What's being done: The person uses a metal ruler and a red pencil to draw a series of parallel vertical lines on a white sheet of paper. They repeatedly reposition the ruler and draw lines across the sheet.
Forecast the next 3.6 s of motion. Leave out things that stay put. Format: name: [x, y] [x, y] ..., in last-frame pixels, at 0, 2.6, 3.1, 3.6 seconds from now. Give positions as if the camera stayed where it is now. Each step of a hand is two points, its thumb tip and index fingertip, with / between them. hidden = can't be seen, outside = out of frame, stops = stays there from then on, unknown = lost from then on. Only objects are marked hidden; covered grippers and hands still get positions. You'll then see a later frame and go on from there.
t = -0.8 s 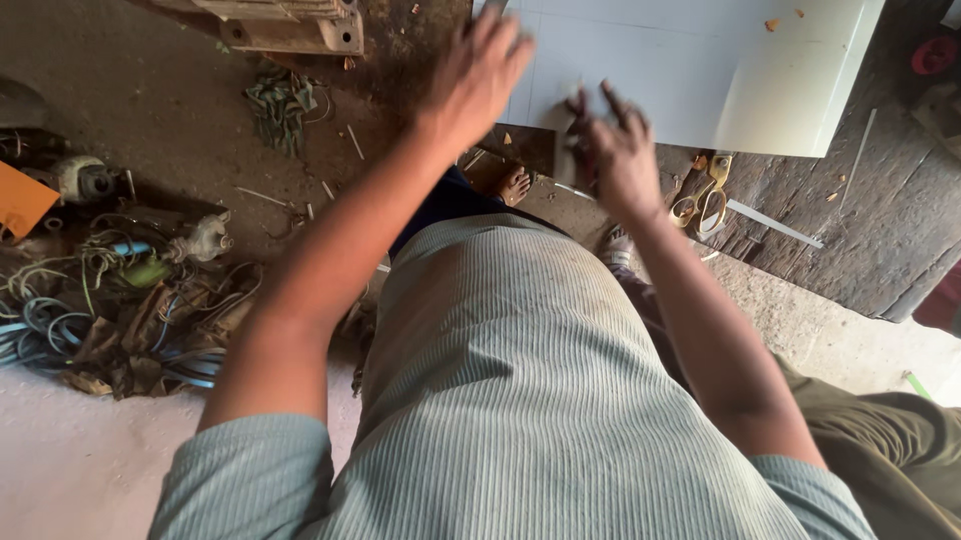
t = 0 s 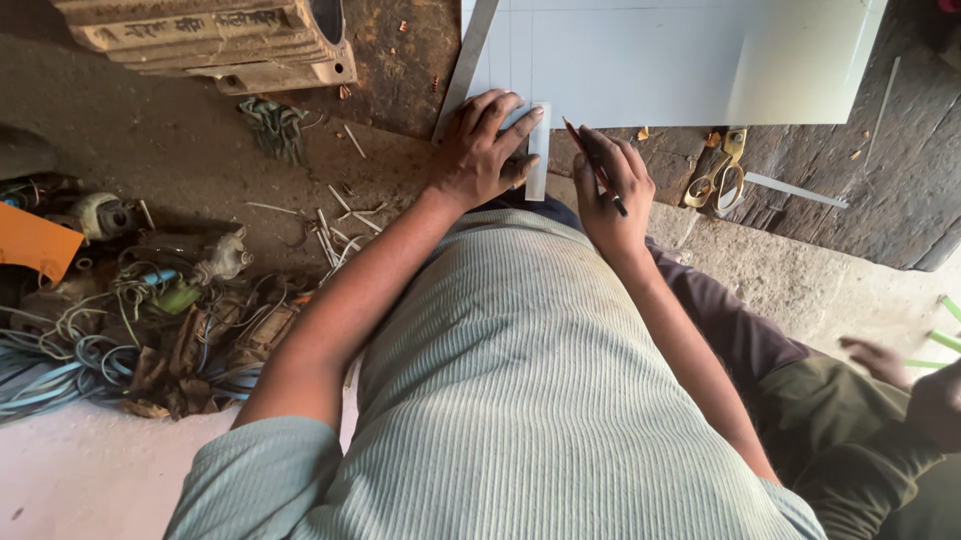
metal ruler: [470, 57] [470, 57] [470, 57] [380, 18]
red pencil: [595, 165] outside [602, 35] [588, 105]
short translucent white strip: [538, 152] hidden hidden [660, 2]
right hand: [585, 157]/[586, 133] outside unknown

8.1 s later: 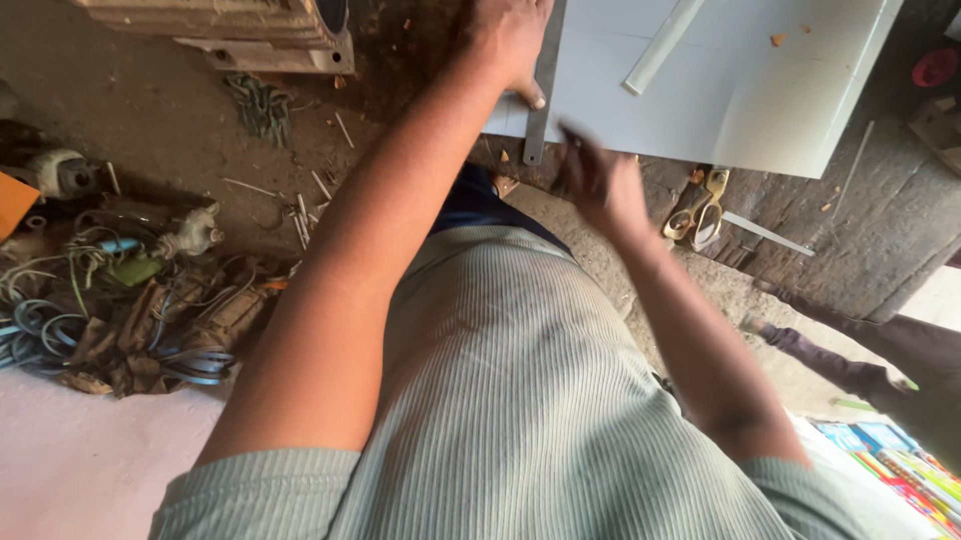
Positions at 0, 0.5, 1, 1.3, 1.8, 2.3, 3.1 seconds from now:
red pencil: [580, 147] [635, 87] [575, 175] [591, 185] [592, 179] [599, 183] [583, 174]
short translucent white strip: [664, 45] [621, 82] [540, 163] [542, 156] [546, 140] [543, 155] [543, 161]
right hand: [557, 119]/[555, 100] [611, 104]/[614, 65] [555, 184]/[559, 151] [580, 180]/[585, 151] [579, 171]/[584, 150] [588, 174]/[595, 153] [571, 162]/[570, 144]

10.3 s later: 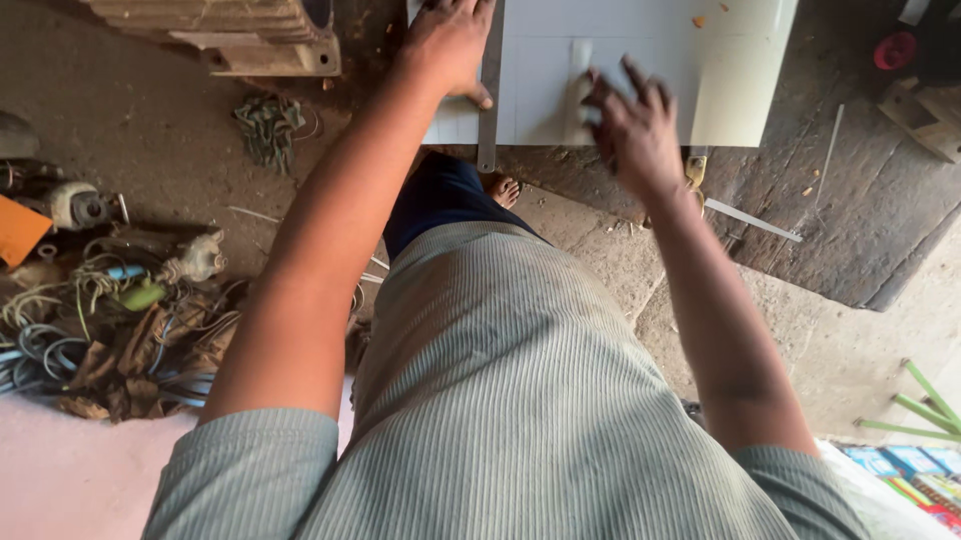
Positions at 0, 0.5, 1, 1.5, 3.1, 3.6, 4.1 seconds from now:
metal ruler: hidden [465, 55] [465, 55] [465, 55] [465, 55] [465, 55] [477, 34]
red pencil: [598, 98] [542, 174] [572, 193] [559, 178] [590, 81] outside [606, 105]
short translucent white strip: [577, 90] [519, 144] [518, 165] [518, 173] hidden hidden [644, 52]
right hand: [590, 108]/[582, 84] [530, 194]/[530, 168] [557, 183]/[561, 160] [546, 166]/[550, 148] [578, 57]/[576, 43] outside [573, 122]/[589, 95]

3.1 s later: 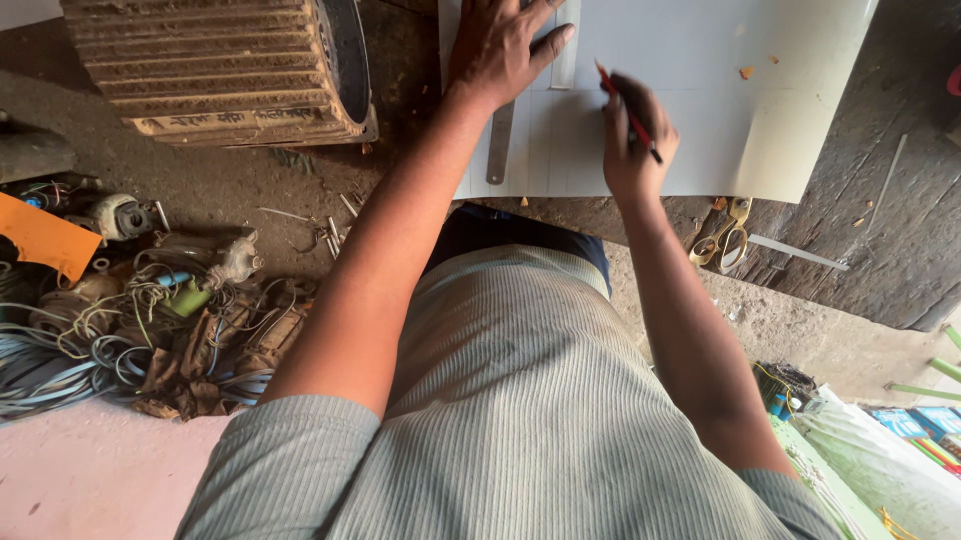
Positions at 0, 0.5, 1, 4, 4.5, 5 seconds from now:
metal ruler: [500, 135] [500, 135] [518, 115] hidden [567, 171] [584, 183]
red pencil: [629, 112] [624, 29] [645, 131] [603, 86] [599, 134] [569, 99]
right hand: [616, 89]/[614, 71] outside [609, 149]/[626, 120] [579, 70]/[575, 50] [600, 138]/[594, 144] [591, 123]/[565, 100]

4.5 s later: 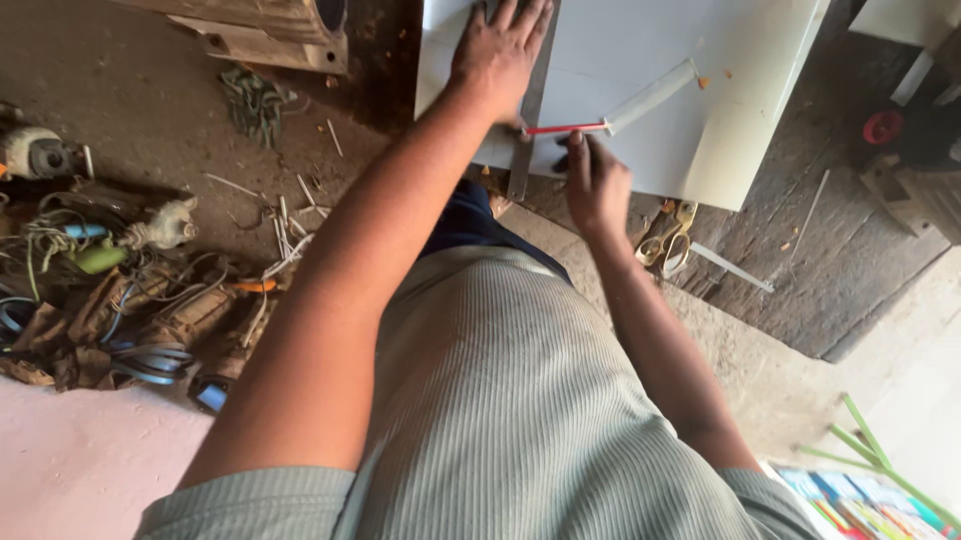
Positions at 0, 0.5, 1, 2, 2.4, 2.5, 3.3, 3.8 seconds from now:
metal ruler: [535, 90] [557, 106] [516, 130] [492, 82] stops
red pencil: [566, 129] [543, 91] [653, 69] [599, 216] [581, 207] [576, 198] [608, 147] [607, 153]
short translucent white strip: [650, 98] [650, 98] [650, 98] [526, 194] [525, 196] [525, 195] [529, 188] hidden
left hand: [518, 146]/outside [512, 143]/outside [477, 96]/outside [530, 197]/[537, 151] [530, 201]/[539, 155] [529, 201]/[539, 156] [529, 198]/[531, 157] unknown
right hand: [567, 132]/[561, 139] [561, 119]/[539, 90] [654, 82]/[653, 70] [585, 200]/[584, 188] [567, 194]/[570, 180] [563, 188]/[565, 175] [595, 122]/[594, 117] [598, 125]/[595, 114]

